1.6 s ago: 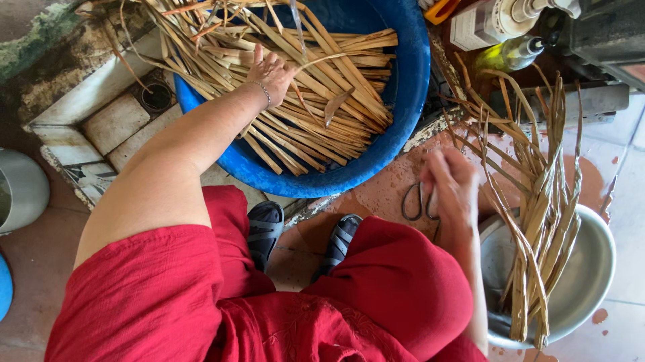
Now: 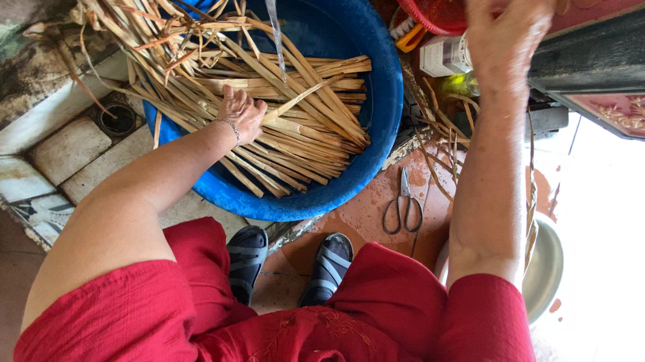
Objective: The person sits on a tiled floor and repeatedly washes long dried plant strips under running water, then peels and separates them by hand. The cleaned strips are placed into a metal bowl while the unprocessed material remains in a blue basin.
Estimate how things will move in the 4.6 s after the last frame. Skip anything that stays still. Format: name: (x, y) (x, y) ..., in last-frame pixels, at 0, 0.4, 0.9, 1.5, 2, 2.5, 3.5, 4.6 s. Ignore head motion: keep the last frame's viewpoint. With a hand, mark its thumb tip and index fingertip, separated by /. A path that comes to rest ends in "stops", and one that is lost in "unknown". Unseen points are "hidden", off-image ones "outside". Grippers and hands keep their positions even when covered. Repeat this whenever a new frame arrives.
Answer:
small bunch of dried plant strips: hidden (282, 79) (282, 59) (276, 62) (291, 31) (273, 62) (383, 21) (365, 99)
left hand: (259, 131)/(258, 100) (266, 100)/(262, 100) (262, 25)/(270, 49) outside/(294, 1) (294, 4)/(297, 15) (294, 40)/(296, 48) (213, 99)/(200, 104) (287, 83)/(283, 75)
right hand: outside (305, 109)/(303, 117) (278, 59)/(276, 61) (286, 57)/(294, 64) outside outside outside (353, 69)/(350, 73)

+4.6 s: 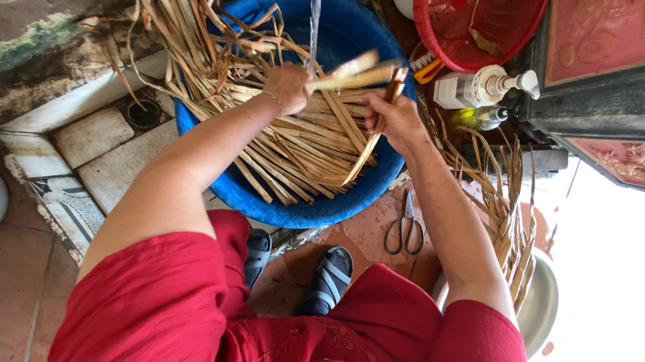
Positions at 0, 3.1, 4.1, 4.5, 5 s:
small bunch of dried plant strips: (381, 121) (337, 45) (402, 111) (348, 116) (357, 111)
left hand: (309, 99)/(306, 91) outside (299, 94)/(294, 81) (295, 74)/(302, 55) (290, 106)/(279, 107)
right hand: (373, 93)/(369, 96) (353, 5)/outside (423, 66)/(434, 46) (344, 114)/(340, 101) (350, 104)/(347, 104)

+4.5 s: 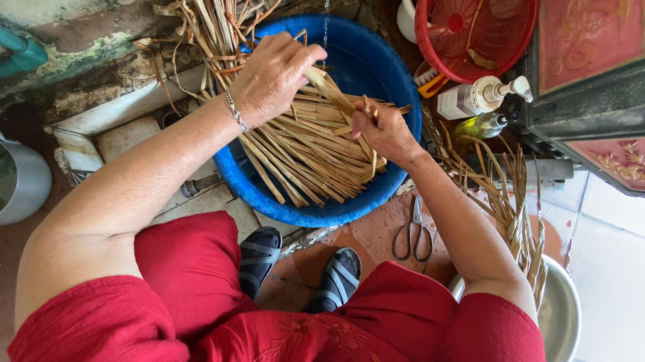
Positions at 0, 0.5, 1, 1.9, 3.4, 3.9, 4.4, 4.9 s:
small bunch of dried plant strips: (358, 116) (367, 112) (368, 119) (361, 116) (381, 119) (364, 114) stops
left hand: (312, 77)/(319, 59) (307, 108)/(297, 109) (313, 88)/(314, 80) (340, 127)/(346, 105) (306, 83)/(306, 68) (321, 107)/(322, 118) (323, 112)/(318, 113) (345, 126)/(355, 101)
right hand: (354, 116)/(351, 105) (360, 105)/(357, 107) (350, 116)/(344, 116) (352, 109)/(347, 104) (364, 114)/(352, 110) (358, 108)/(356, 99) (358, 109)/(355, 105) (353, 112)/(352, 101)

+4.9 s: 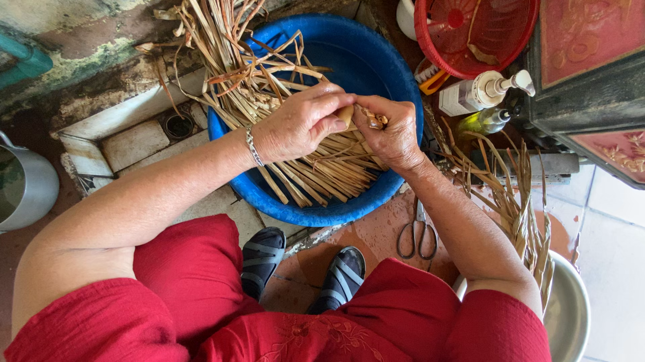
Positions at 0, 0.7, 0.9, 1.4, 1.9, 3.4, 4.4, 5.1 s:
small bunch of dried plant strips: (367, 117) (356, 114) (396, 106) (366, 116) (362, 116) (395, 121) (409, 144) (417, 160)
left hand: (345, 124)/(355, 99) (342, 108)/(342, 100) (301, 94)/(303, 78) (306, 68)/(308, 60) (321, 102)/(315, 113) (290, 59)/(291, 56) (319, 132)/(325, 127) (338, 135)/(342, 117)
right hand: (353, 110)/(352, 100) (345, 114)/(339, 112) (381, 92)/(373, 95) (343, 110)/(330, 106) (344, 106)/(338, 107) (378, 74)/(364, 95) (425, 92)/(417, 97) (421, 114)/(416, 120)

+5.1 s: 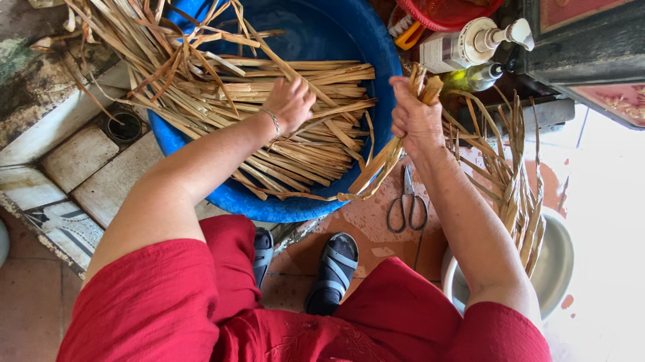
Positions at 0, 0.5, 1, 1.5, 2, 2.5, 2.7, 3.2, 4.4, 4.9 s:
small bunch of dried plant strips: (401, 136) (396, 133) (362, 102) (336, 91) (356, 108) (347, 114) (345, 112) (337, 116) (342, 108) (379, 80)
long dried plant strip: hidden (332, 82) (248, 36) (253, 77) (269, 74) (262, 79) (268, 88) (295, 121) (277, 64) hidden
left hand: (311, 112)/(312, 90) (300, 88)/(302, 92) outside (226, 83)/(232, 96) (241, 65)/(236, 65) (250, 88)/(236, 63) (255, 96)/(248, 87) (288, 148)/(304, 98) (276, 75)/(279, 47) (289, 125)/(287, 141)
right hand: (401, 82)/(395, 89) (389, 79)/(387, 64) (313, 76)/(308, 81) (306, 79)/(302, 81) (325, 98)/(321, 100) (309, 111)/(305, 91) (310, 109)/(311, 101) (311, 111)/(306, 96) (327, 53)/(317, 25) outside

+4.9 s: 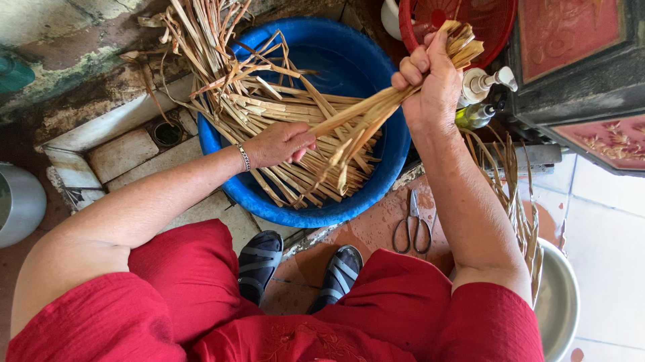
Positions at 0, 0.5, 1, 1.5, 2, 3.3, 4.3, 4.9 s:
small bunch of dried plant strips: (393, 103) (408, 140) (424, 144) (400, 141) (381, 118) (370, 122) (368, 115) (366, 111)
long dried plant strip: hidden hidden (339, 125) (337, 99) (328, 110) (322, 101) (337, 107) (333, 66)
left hand: (314, 136)/(310, 151) (296, 154)/(309, 145) (323, 121)/(321, 115) (317, 88)/(316, 82) (308, 119)/(307, 124) (314, 99)/(313, 104) (334, 114)/(337, 99) (324, 80)/(322, 65)
right hand: (443, 29)/(428, 40) (444, 72)/(429, 85) (418, 100)/(413, 102) (370, 113)/(368, 123) (360, 101)/(360, 102) (338, 118)/(339, 116) (342, 106)/(347, 108) (363, 64)/(352, 48)

